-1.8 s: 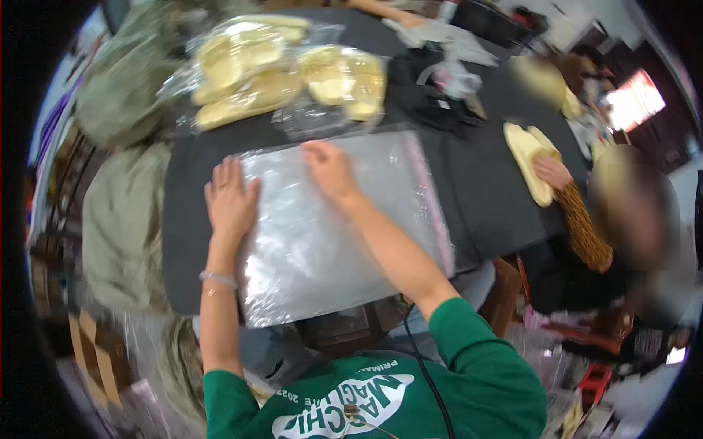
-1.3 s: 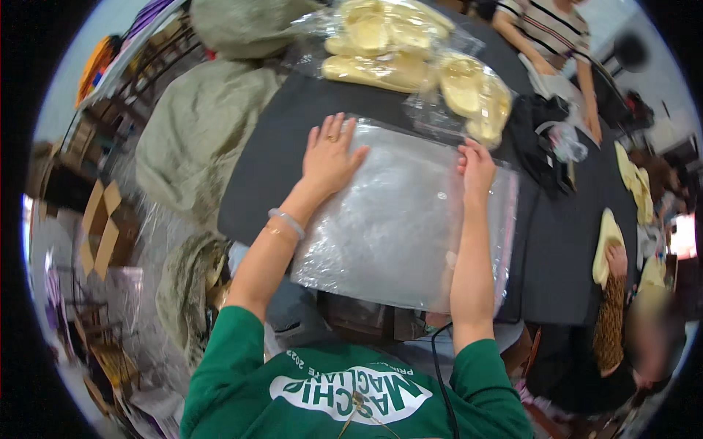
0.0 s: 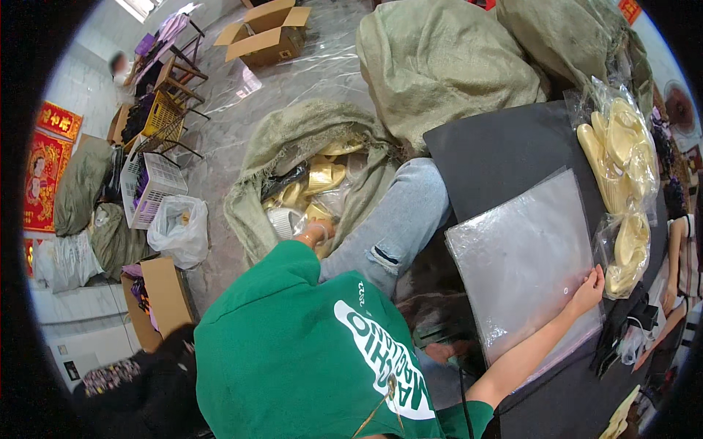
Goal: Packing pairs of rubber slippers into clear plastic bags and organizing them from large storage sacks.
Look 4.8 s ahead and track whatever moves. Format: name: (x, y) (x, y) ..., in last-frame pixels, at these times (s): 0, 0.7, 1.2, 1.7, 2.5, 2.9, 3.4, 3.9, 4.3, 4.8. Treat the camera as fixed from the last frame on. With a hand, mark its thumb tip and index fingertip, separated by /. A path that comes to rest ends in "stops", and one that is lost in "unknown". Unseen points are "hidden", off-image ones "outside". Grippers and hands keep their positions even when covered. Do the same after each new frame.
bunch of bagged white and yellow slippers: (302, 217) (302, 225) (329, 61) (577, 59) (629, 192) (627, 181) stops
open green woven sack of slippers: (308, 176) (308, 176) (308, 176) (308, 176) (308, 176) (308, 176) (319, 184) (322, 189) (308, 193) (310, 202)
left hand: (333, 233)/(326, 226) (296, 216)/(299, 203) (285, 22)/(289, 19) outside (623, 175)/(609, 173) (575, 224)/(577, 205) (317, 206)/(299, 196) (329, 201)/(324, 195) (353, 237)/(336, 240) (346, 238)/(341, 245)
right hand: (595, 271)/(597, 265) (591, 270)/(592, 265) (589, 267)/(590, 262) (590, 263)/(591, 259) (588, 271)/(590, 266) (590, 268)/(592, 264) (593, 262)/(594, 260) (566, 252)/(569, 236) (373, 209)/(375, 193) (366, 225)/(360, 205)

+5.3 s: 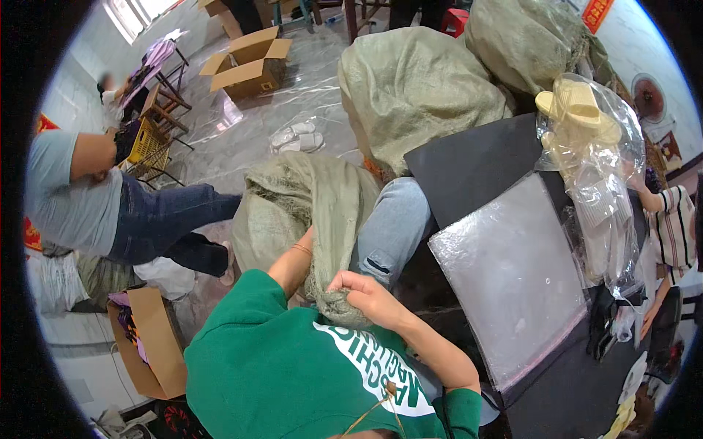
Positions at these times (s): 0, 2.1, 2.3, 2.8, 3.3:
open green woven sack of slippers: (305, 219) (286, 223) (290, 219) (296, 216) (295, 210)
left hand: (315, 190)/(325, 193) (329, 245)/(322, 227) (323, 259)/(327, 247) (294, 289)/(297, 278) (327, 239)/(325, 232)
right hand: (347, 300)/(330, 294) (341, 197)/(340, 199) (354, 184)/(345, 185) (358, 171)/(348, 165) (363, 169)/(355, 165)

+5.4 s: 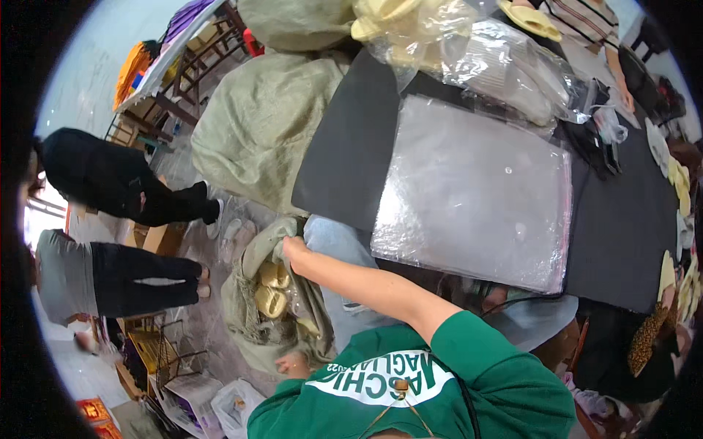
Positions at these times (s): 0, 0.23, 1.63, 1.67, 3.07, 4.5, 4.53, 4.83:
open green woven sack of slippers: (275, 296) (259, 326) (248, 313) (247, 312) (249, 274) (243, 276) (235, 281) (239, 283)
left hand: (294, 342)/(278, 346) (279, 381)/(269, 398) (279, 385)/(267, 380) (281, 382)/(266, 376) (221, 311)/(209, 313) (238, 261)/(233, 266) (236, 264)/(228, 269) (260, 262)/(253, 261)
right hand: (279, 243)/(275, 249) (265, 258)/(261, 264) (268, 265)/(269, 271) (270, 266)/(271, 272) (271, 225)/(270, 227) (486, 262)/(472, 236) (483, 262)/(469, 235) (478, 265)/(467, 236)

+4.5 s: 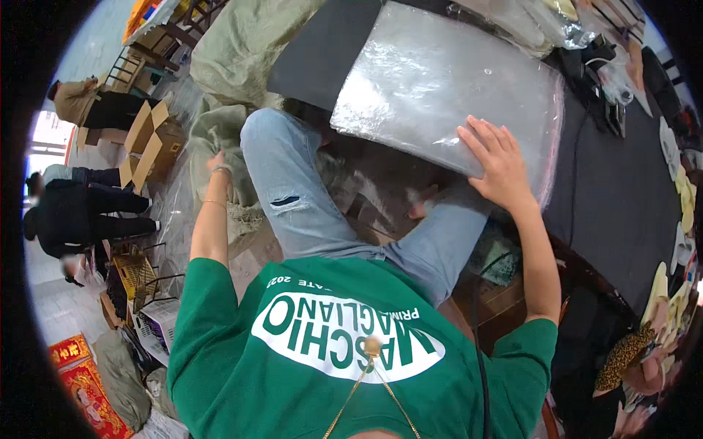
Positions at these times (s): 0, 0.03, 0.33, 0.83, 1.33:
open green woven sack of slippers: (223, 165) (214, 168) (216, 169) (236, 168) (247, 175)
left hand: (221, 147)/(215, 154) (218, 150)/(210, 156) (242, 150)/(236, 149) (254, 188)/(253, 188) (279, 196)/(279, 196)
right hand: (475, 174)/(463, 130) (472, 172)/(459, 128) (465, 174)/(457, 128) (463, 175)/(463, 128) (512, 23)/outside

